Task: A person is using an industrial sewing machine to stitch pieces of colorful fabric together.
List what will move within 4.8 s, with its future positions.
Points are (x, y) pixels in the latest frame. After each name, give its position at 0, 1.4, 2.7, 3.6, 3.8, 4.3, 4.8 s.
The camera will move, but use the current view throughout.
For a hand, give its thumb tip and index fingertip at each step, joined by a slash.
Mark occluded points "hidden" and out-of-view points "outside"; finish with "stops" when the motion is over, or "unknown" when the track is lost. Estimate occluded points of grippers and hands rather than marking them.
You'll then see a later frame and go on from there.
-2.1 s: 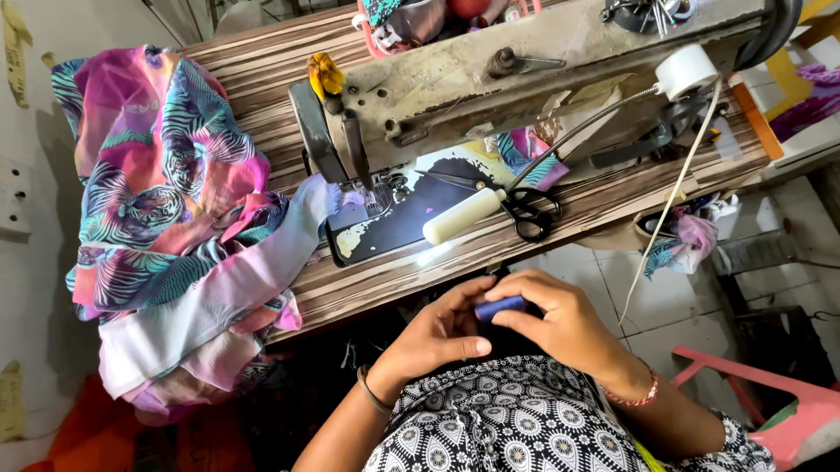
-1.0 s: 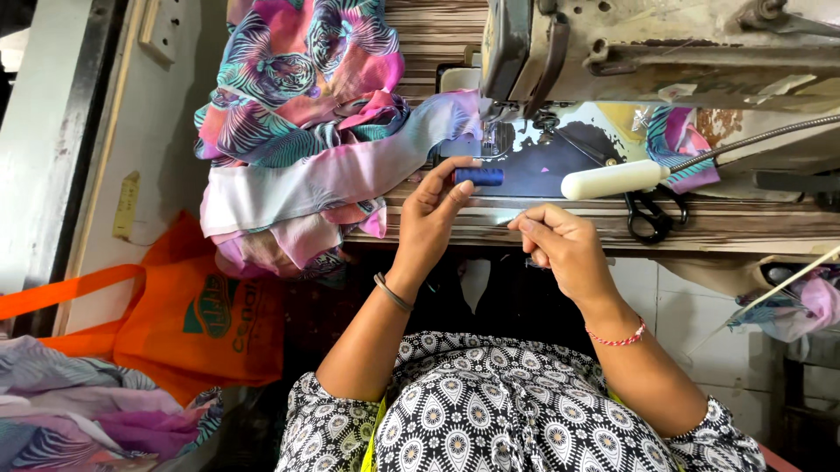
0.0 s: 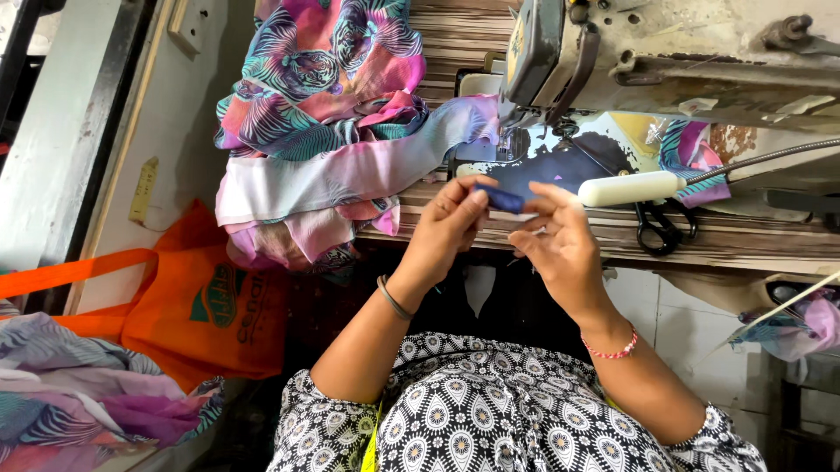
blue thread spool: (499, 198) (588, 176) hidden (591, 129) (591, 129) (591, 129) (584, 132)
left hand: (473, 190)/(487, 179) (556, 214)/(547, 172) (538, 215)/(539, 211) (360, 162)/(365, 180) (370, 166)/(360, 194) (551, 167)/(558, 148) (541, 163)/(541, 164)
right hand: (508, 235)/(526, 198) (588, 183)/(580, 157) (537, 222)/(558, 210) (576, 152)/(573, 146) (576, 156)/(572, 150) (572, 163)/(570, 157) (580, 148)/(578, 149)

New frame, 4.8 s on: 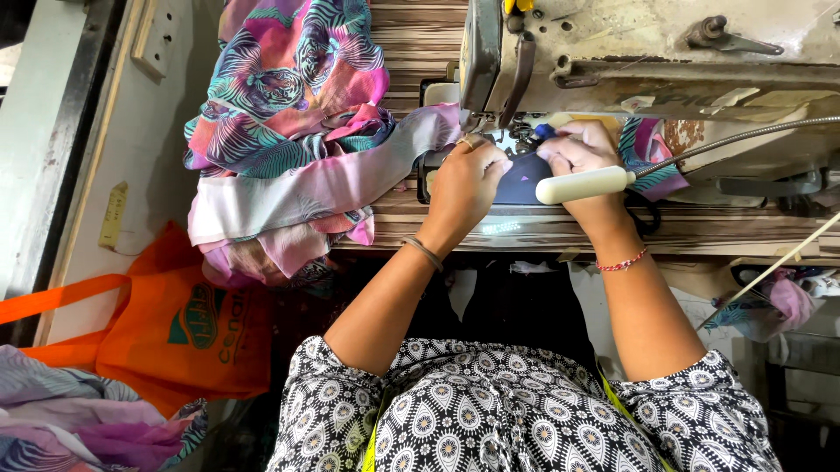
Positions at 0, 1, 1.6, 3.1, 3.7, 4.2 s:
blue thread spool: (543, 132) (597, 122) (591, 127) stops
black-handled scissors: (638, 207) hidden (639, 202) (521, 241) (681, 231) (672, 258)
left hand: (505, 164)/(506, 165) (413, 189)/(416, 194) (398, 172)/(404, 181) (480, 232)/(483, 230) (488, 196)/(492, 196) (495, 184)/(497, 185)
right hand: (541, 148)/(539, 149) (582, 140)/(589, 137) (597, 190)/(582, 175) (493, 245)/(486, 222) (589, 188)/(603, 212) (582, 196)/(590, 206)

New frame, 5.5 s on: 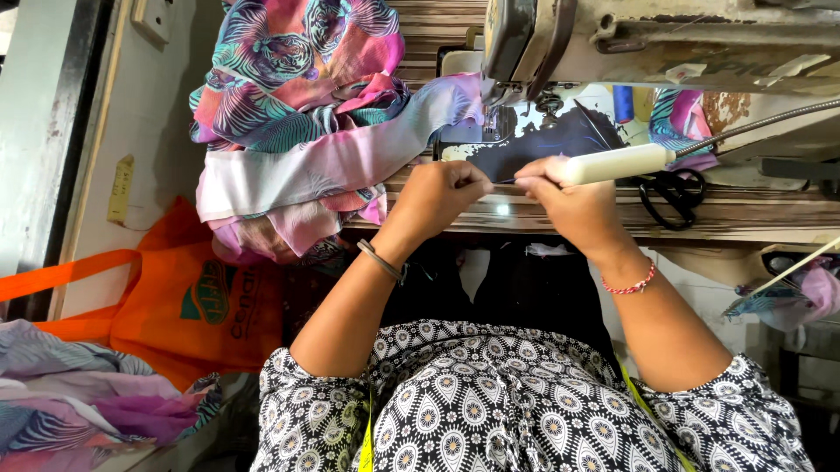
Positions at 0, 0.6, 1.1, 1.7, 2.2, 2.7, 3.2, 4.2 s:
left hand: (482, 184)/(488, 184) (471, 166)/(477, 165) (465, 141)/(477, 141) (461, 137)/(477, 124) (460, 132)/(472, 122) (461, 133)/(466, 122) (463, 131)/(465, 121) (456, 125)/(458, 117)
right hand: (521, 179)/(518, 177) (501, 171)/(494, 164) (532, 126)/(526, 129) (536, 125)/(514, 124) (532, 127)/(508, 129) (531, 131)/(507, 131) (538, 128)/(507, 124) (541, 105)/(530, 106)

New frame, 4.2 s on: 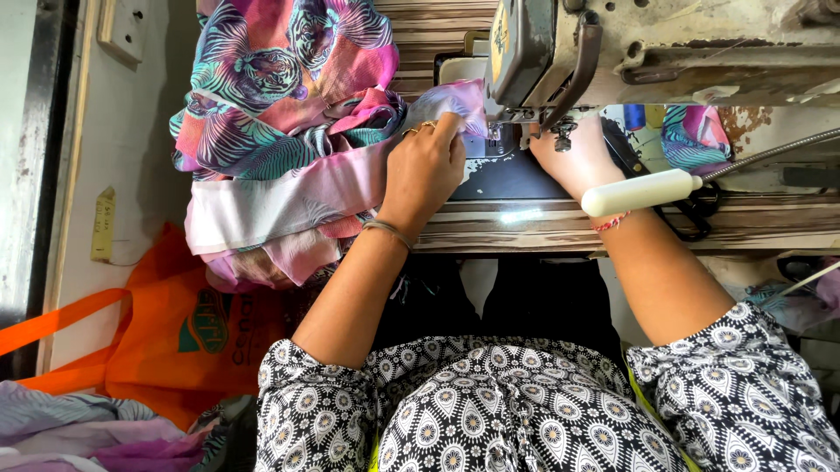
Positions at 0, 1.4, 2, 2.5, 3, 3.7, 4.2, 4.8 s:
left hand: (455, 140)/(456, 132) (446, 143)/(448, 122) (445, 143)/(447, 121) (446, 143)/(449, 120) (444, 144)/(447, 121) (449, 141)/(448, 118) (441, 164)/(439, 166) (506, 183)/(503, 182)
right hand: (543, 113)/(530, 113) (765, 256)/(743, 256) unknown

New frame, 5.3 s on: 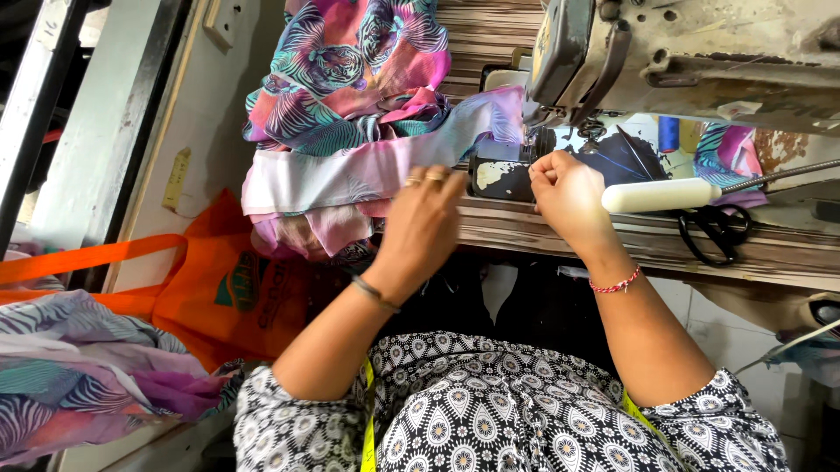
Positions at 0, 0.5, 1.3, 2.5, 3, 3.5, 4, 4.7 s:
pink and lavender fabric strip: (381, 168) (394, 152) (491, 252) (506, 230) (513, 183) (510, 179) (497, 198) (502, 226)
left hand: (459, 209)/(462, 194) (347, 174)/(359, 168) (471, 324)/(459, 319) (440, 229)/(428, 235) (454, 238)/(454, 227) (469, 234)/(468, 226) (490, 257)/(483, 261) (511, 303)/(488, 299)
right hand: (530, 177)/(530, 181) (552, 177)/(548, 179) (549, 216)/(554, 214) (527, 298)/(533, 300) (565, 154)/(571, 156) (541, 177)/(535, 178) (497, 201)/(504, 195) (505, 288)/(506, 269)

